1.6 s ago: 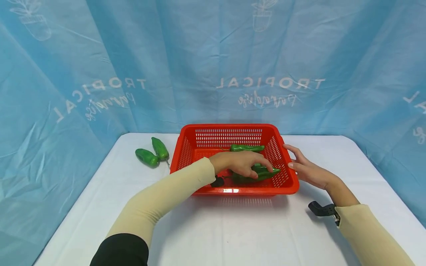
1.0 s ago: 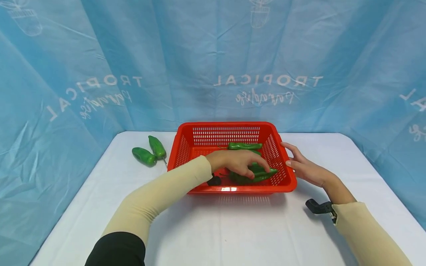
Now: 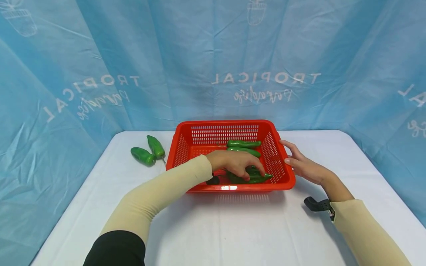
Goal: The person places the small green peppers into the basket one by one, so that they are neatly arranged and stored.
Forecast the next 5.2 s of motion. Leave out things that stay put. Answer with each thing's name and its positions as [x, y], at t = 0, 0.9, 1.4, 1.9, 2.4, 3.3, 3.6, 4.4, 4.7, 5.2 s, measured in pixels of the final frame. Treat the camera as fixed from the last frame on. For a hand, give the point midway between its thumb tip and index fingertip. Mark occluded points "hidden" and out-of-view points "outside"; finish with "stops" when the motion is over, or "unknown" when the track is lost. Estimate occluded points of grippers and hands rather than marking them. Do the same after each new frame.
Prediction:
left hand: [257, 178] [255, 180] [256, 179] [243, 145] [180, 134] [143, 141] [121, 150] [142, 158] [143, 154] [143, 151]

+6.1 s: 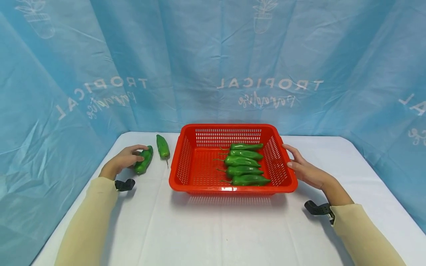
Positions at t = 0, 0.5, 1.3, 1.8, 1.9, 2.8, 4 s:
plump green pepper: [144, 160] [137, 151] [149, 131] [170, 136] [175, 140] [212, 151] [211, 160]
left hand: [146, 154] [140, 144] [151, 126] [172, 134] [180, 137] [217, 150] [216, 160]

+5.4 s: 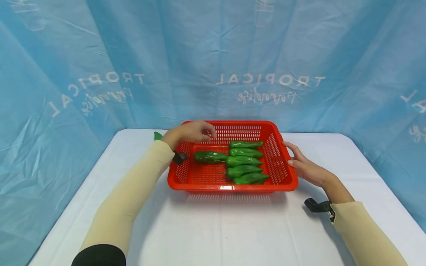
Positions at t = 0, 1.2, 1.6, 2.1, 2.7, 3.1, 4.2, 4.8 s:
long-stemmed green pepper: [158, 137] [158, 137] [159, 145] [161, 145] [162, 149] [161, 150] [156, 131] [185, 139]
left hand: [213, 140] [161, 133] [163, 142] [163, 146] [165, 149] [166, 149] [162, 130] [191, 142]

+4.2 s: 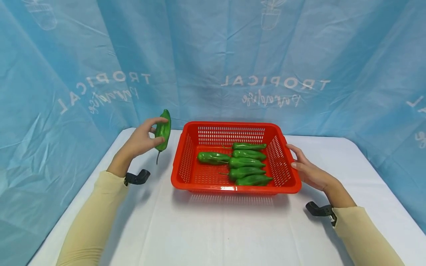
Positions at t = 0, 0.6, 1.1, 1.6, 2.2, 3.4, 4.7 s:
long-stemmed green pepper: [163, 131] [192, 140] [208, 150] [218, 162] [220, 165] [217, 171] [217, 171]
left hand: [167, 130] [196, 142] [210, 154] [222, 164] [223, 164] [221, 168] [167, 161]

